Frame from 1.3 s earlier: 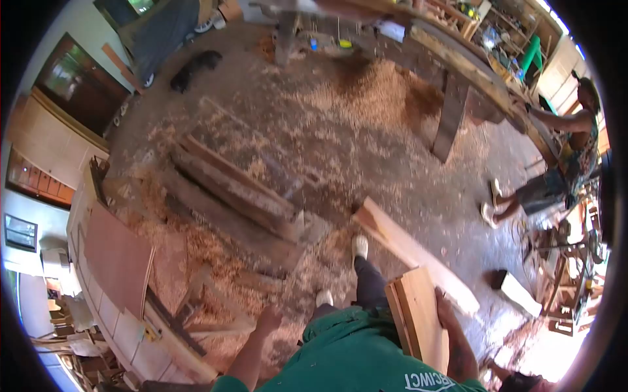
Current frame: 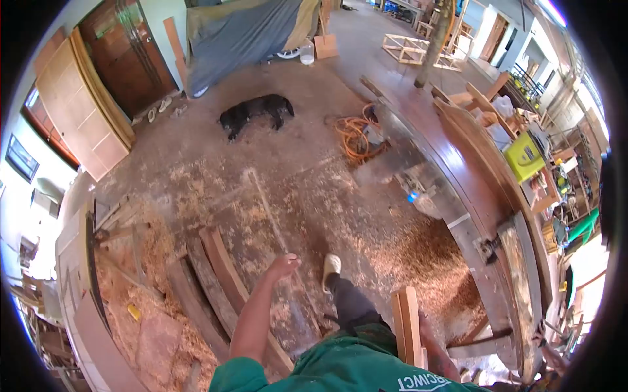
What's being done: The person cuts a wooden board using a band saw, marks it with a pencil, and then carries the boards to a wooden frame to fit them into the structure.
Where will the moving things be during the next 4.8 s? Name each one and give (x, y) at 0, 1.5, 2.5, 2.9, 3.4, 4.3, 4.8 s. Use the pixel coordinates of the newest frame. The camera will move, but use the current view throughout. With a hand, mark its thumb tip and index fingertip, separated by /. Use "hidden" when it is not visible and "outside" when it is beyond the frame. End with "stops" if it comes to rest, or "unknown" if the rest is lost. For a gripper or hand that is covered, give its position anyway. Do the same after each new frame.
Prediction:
stack of wooden boards: (407, 328) (345, 71) (390, 45) (408, 41) (432, 46) (450, 52) (453, 55)
left hand: (297, 262)/(295, 258) (274, 82)/(272, 85) (360, 35)/(358, 37) (365, 47)/(363, 48) (411, 38)/(408, 41) (418, 56)/(418, 56) (417, 52)/(412, 48)
right hand: (422, 310)/(411, 315) (358, 64)/(358, 76) (400, 42)/(399, 48) (420, 40)/(419, 44) (442, 45)/(441, 49) (455, 50)/(456, 52) (459, 52)/(461, 55)

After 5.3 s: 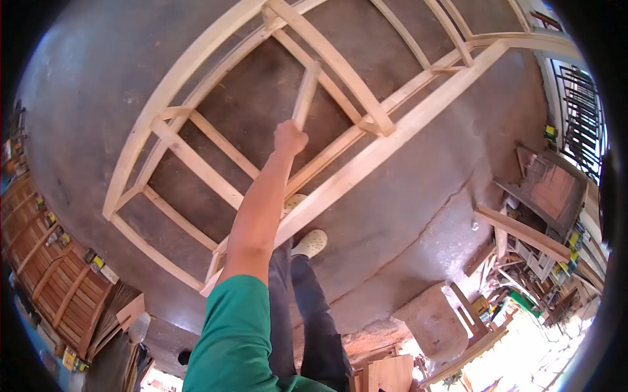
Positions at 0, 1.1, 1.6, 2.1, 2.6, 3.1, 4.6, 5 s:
stack of wooden boards: (388, 375) outside outside outside outside outside outside outside
single wooden board: (297, 122) (229, 147) (244, 149) (270, 138) (271, 136) (273, 137) (292, 144) (291, 140)
left hand: (296, 136)/(293, 132) (224, 133)/(217, 130) (243, 134)/(231, 134) (272, 139)/(258, 131) (270, 137)/(264, 139) (280, 127)/(266, 130) (290, 162)/(290, 159) (287, 163)/(288, 161)
right hand: (420, 383)/(420, 379) outside outside outside/(413, 391) outside (408, 391)/outside (415, 384)/outside outside

